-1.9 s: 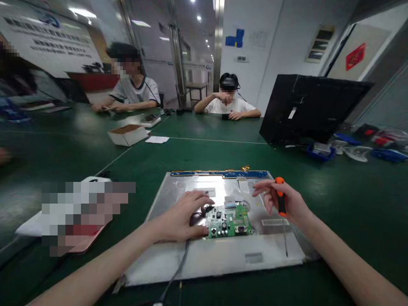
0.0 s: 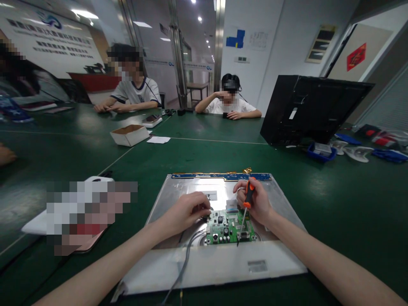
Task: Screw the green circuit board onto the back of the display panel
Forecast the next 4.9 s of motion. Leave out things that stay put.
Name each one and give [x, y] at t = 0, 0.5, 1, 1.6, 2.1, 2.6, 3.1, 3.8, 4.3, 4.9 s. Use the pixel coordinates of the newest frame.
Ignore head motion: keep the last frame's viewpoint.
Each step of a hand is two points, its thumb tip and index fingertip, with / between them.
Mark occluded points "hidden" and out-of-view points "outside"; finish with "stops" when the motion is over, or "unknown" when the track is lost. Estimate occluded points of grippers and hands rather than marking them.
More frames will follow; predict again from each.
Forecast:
orange and black screwdriver: [247, 204] [246, 204] [245, 204] [245, 204] [243, 184] [220, 158] [210, 182] [209, 183] [212, 185] [213, 187]
right hand: [248, 177]/[237, 192] [247, 178]/[236, 192] [245, 178]/[235, 192] [245, 178]/[236, 192] [252, 169]/[245, 180] [212, 162]/[217, 155] [208, 186]/[205, 166] [207, 190]/[205, 170] [207, 192]/[204, 173] [211, 192]/[204, 180]

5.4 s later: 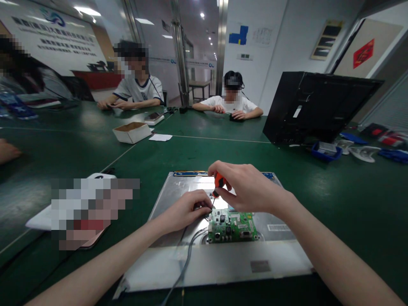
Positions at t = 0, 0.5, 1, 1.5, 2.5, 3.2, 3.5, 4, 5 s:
right hand: [220, 191]/[210, 179] [218, 192]/[208, 180] [212, 193]/[208, 181] [213, 190]/[206, 177] [213, 189]/[204, 178] [213, 191]/[202, 175] stops

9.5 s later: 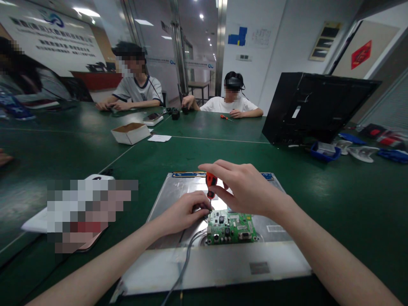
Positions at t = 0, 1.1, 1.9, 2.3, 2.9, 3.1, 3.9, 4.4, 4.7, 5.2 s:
right hand: [214, 186]/[199, 170] [209, 190]/[200, 178] [214, 190]/[193, 173] [211, 189]/[199, 176] [213, 188]/[200, 175] [209, 191]/[200, 180] [210, 190]/[201, 178] [207, 192]/[196, 173] [213, 187]/[198, 168] [208, 191]/[206, 183]

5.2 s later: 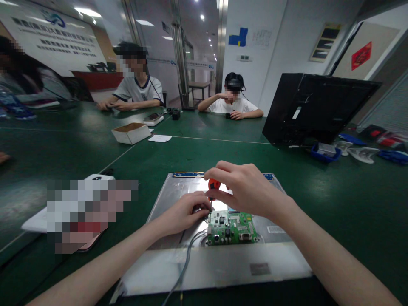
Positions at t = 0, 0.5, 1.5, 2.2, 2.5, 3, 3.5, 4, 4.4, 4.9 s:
right hand: [208, 192]/[207, 183] [214, 189]/[203, 175] [215, 186]/[202, 173] [209, 191]/[208, 178] [208, 196]/[205, 183] [209, 193]/[204, 177] [215, 192]/[204, 181] [214, 195]/[208, 186] [211, 190]/[208, 184] [217, 193]/[207, 184]

